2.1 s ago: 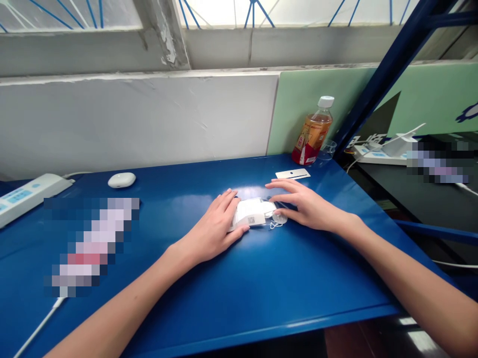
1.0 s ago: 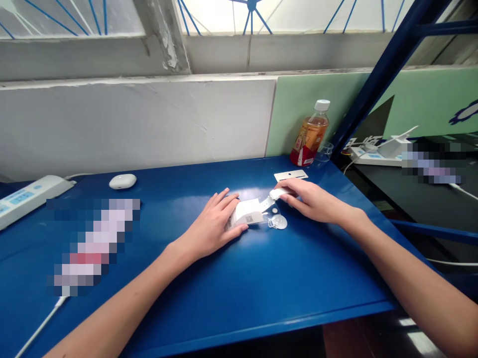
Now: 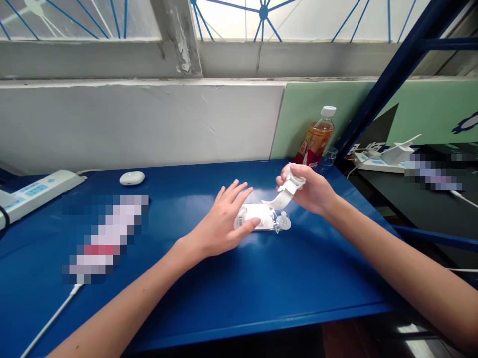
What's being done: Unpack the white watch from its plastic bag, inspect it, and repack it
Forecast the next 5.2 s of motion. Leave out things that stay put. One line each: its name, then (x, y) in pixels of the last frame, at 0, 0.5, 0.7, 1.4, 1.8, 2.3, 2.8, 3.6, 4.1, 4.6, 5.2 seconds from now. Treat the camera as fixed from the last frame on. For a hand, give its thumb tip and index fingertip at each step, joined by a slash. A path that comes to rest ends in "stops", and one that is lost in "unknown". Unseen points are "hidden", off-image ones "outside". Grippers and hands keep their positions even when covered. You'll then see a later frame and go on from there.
white wristwatch: (292, 184) (252, 174) (252, 178) (253, 178) (254, 177) (255, 177) (256, 179) (255, 181) (255, 180) (254, 174) (257, 180)
left hand: (259, 219)/(254, 191) (265, 196)/(276, 209) (264, 198)/(276, 211) (263, 200)/(273, 219) (265, 204)/(281, 217) (264, 203)/(279, 212) (263, 205)/(279, 215) (264, 202)/(278, 213) (263, 201)/(276, 213) (259, 195)/(268, 207) (269, 196)/(280, 215)
right hand: (286, 166)/(285, 179) (255, 156)/(233, 161) (253, 164)/(229, 171) (253, 163)/(229, 173) (249, 169)/(231, 175) (254, 161)/(230, 174) (257, 156)/(230, 177) (253, 163)/(229, 176) (253, 161)/(228, 176) (259, 164)/(233, 170) (250, 163)/(233, 170)

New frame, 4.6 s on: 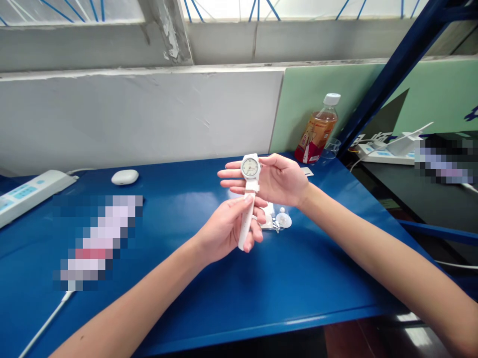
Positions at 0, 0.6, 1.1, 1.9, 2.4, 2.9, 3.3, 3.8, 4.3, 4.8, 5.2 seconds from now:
white wristwatch: (251, 171) (254, 177) (255, 177) (256, 176) (254, 177) (252, 177) (268, 161) (251, 185) (256, 189) (257, 189) (253, 183)
left hand: (257, 194)/(267, 207) (267, 195)/(280, 214) (266, 194)/(283, 224) (265, 207)/(280, 209) (265, 207)/(279, 210) (266, 207)/(278, 210) (227, 180)/(264, 195) (272, 211)/(270, 204) (268, 202)/(272, 208) (270, 202)/(278, 215) (264, 196)/(266, 200)
right hand: (256, 160)/(228, 167) (246, 158)/(228, 167) (247, 180)/(226, 169) (244, 177)/(228, 169) (253, 153)/(225, 170) (255, 154)/(224, 168) (273, 128)/(270, 139) (234, 182)/(251, 181) (248, 160)/(232, 166) (259, 138)/(225, 164) (252, 140)/(228, 153)

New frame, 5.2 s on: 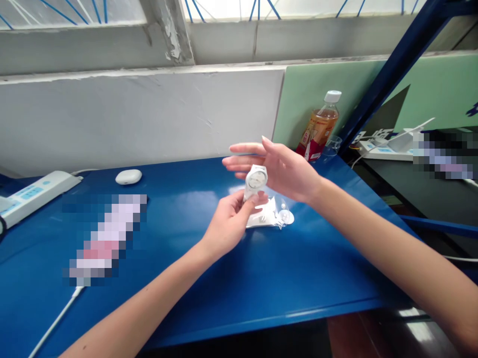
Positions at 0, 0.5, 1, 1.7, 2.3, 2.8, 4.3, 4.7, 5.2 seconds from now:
white wristwatch: (256, 181) (265, 193) (275, 199) (277, 196) (276, 206) (271, 205) hidden hidden hidden
left hand: (267, 194)/(269, 198) (250, 204)/(257, 187) (264, 216)/(263, 183) (254, 219)/(253, 197) (255, 223)/(255, 200) (255, 223)/(256, 201) (260, 228)/(256, 202) (262, 231)/(256, 201) (263, 232)/(255, 201)
right hand: (256, 138)/(231, 152) (281, 191)/(267, 187) (281, 197)/(279, 195) (282, 193)/(282, 192) (281, 208)/(279, 199) (277, 208)/(274, 202) (285, 202)/(271, 195) (281, 208)/(270, 198) (274, 220)/(264, 208)

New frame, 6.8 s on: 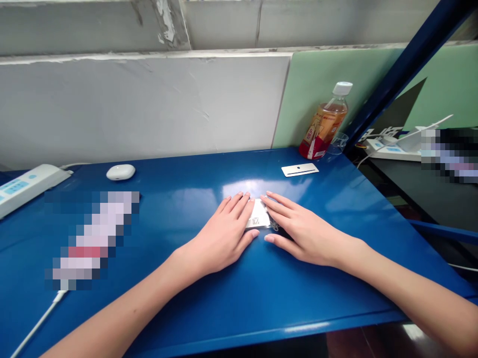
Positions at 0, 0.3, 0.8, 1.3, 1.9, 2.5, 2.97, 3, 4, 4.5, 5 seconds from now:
white wristwatch: hidden hidden hidden hidden (280, 205) (271, 213) (264, 211) stops
clear plastic bag with white card insert: (255, 214) (256, 214) (256, 214) (260, 213) (275, 209) (272, 222) (267, 219) (265, 218) stops
left hand: (258, 232)/(257, 202) (258, 231)/(257, 202) (255, 227)/(254, 203) (256, 226)/(261, 203) (255, 219)/(261, 204) (259, 231)/(259, 199) (262, 240)/(256, 198) (262, 240)/(255, 198) (261, 248)/(254, 198) stops
right hand: (267, 241)/(258, 210) (268, 246)/(255, 210) (274, 220)/(263, 204) (282, 205)/(268, 202) (291, 188)/(288, 188) (278, 196)/(273, 196) (276, 223)/(266, 195) (276, 227)/(266, 195) (279, 243)/(265, 192) (278, 240)/(265, 190) (280, 239)/(266, 190)

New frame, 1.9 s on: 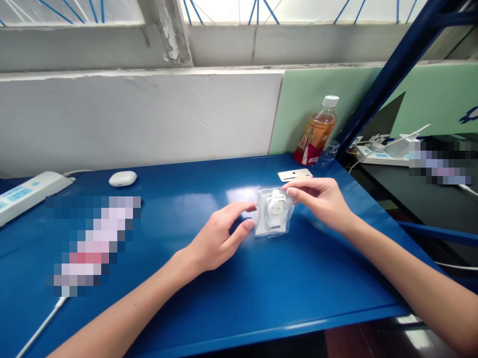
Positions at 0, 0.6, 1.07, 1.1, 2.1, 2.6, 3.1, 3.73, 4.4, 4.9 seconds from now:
white wristwatch: (276, 208) (268, 216) (262, 215) (261, 214) stops
clear plastic bag with white card insert: (272, 212) (270, 225) (264, 222) (263, 221) (260, 220) (260, 220) (260, 220) (256, 218) (256, 214) (256, 214)
left hand: (253, 222)/(258, 207) (257, 234)/(257, 203) (261, 243)/(254, 202) (260, 242)/(253, 202) (259, 250)/(252, 202) (258, 249)/(251, 203) (259, 249)/(251, 202) (245, 229)/(248, 199) (246, 233)/(243, 199) (248, 234)/(240, 202)
right hand: (286, 192)/(283, 192) (275, 200)/(270, 200) (273, 226)/(264, 199) (273, 230)/(263, 199) (277, 245)/(263, 197) (276, 243)/(262, 195) (277, 242)/(263, 194) (276, 221)/(268, 199) (276, 226)/(266, 198) (278, 230)/(267, 198)

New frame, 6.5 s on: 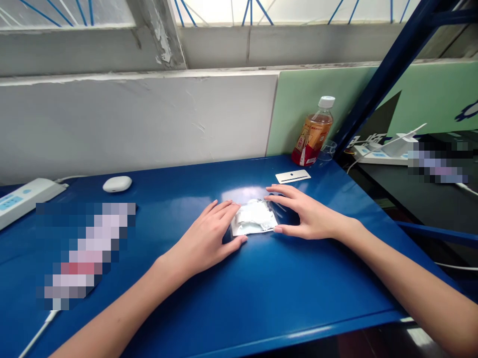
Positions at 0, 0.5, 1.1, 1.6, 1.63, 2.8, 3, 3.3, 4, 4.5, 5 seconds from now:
clear plastic bag with white card insert: (253, 217) (255, 211) (257, 216) (258, 220) (258, 220) (258, 221) stops
left hand: (245, 238)/(244, 208) (240, 224)/(253, 207) (242, 226)/(244, 203) (246, 234)/(245, 208) (246, 234)/(245, 208) (247, 237)/(245, 206) (245, 243)/(236, 205) (245, 244)/(237, 205) (246, 244)/(236, 206) (250, 240)/(242, 207) (250, 244)/(250, 210)
right hand: (276, 233)/(264, 200) (280, 212)/(265, 210) (272, 209)/(272, 204) (274, 227)/(264, 204) (274, 228)/(264, 204) (275, 235)/(260, 209) (275, 236)/(260, 208) (276, 242)/(263, 203) (281, 247)/(264, 202) (279, 245)/(264, 204) (276, 241)/(263, 210)

